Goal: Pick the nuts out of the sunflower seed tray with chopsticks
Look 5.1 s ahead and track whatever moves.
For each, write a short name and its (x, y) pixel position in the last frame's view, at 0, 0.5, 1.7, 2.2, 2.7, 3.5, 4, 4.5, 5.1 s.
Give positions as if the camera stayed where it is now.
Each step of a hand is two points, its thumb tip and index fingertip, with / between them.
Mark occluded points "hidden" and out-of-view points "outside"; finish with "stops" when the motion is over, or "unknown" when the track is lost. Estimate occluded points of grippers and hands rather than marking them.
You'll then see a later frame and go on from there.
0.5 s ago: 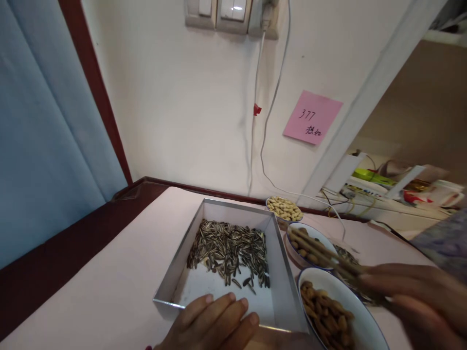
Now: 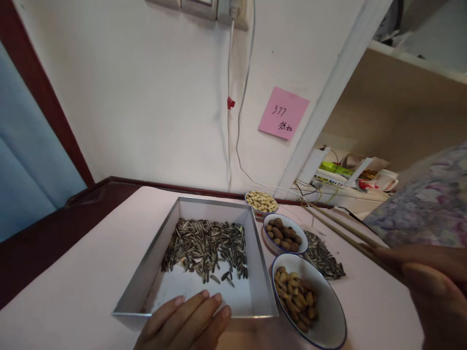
pair of wooden chopsticks: hidden (257, 277) hidden hidden (255, 274) (255, 270) (273, 270) (291, 269) (259, 266)

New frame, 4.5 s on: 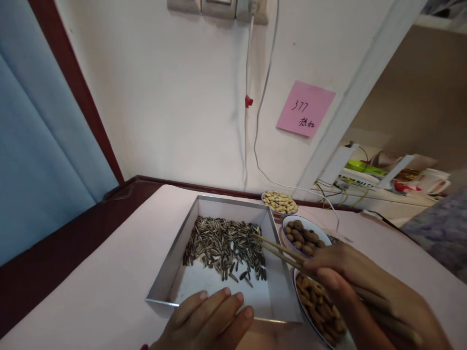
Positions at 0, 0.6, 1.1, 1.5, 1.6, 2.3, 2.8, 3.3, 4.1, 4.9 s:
pair of wooden chopsticks: (321, 274) (282, 268) (297, 273) (310, 274) (313, 274) (284, 270) hidden hidden (284, 268) (278, 266)
right hand: (321, 273)/(309, 279) (278, 260)/(279, 280) (297, 268)/(292, 286) unknown

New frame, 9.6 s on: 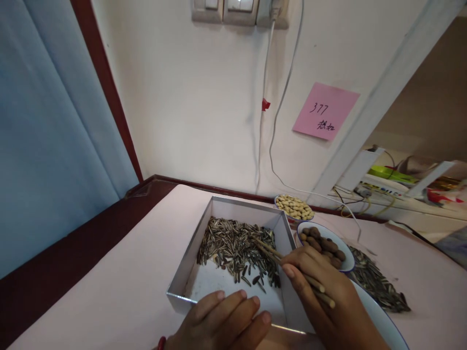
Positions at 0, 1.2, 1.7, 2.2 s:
pair of wooden chopsticks: (292, 268) hidden (338, 273) (296, 268)

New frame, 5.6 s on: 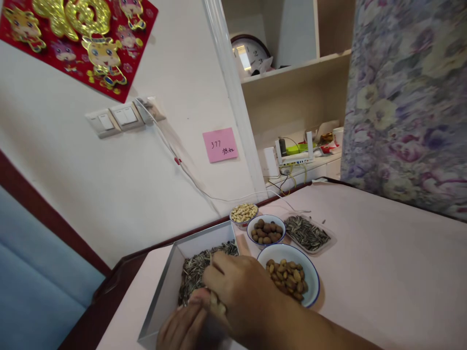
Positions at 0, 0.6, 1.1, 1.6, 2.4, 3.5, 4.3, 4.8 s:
pair of wooden chopsticks: (217, 297) (216, 287) (216, 279) (243, 232) (190, 249) (202, 240) (323, 223) (305, 211)

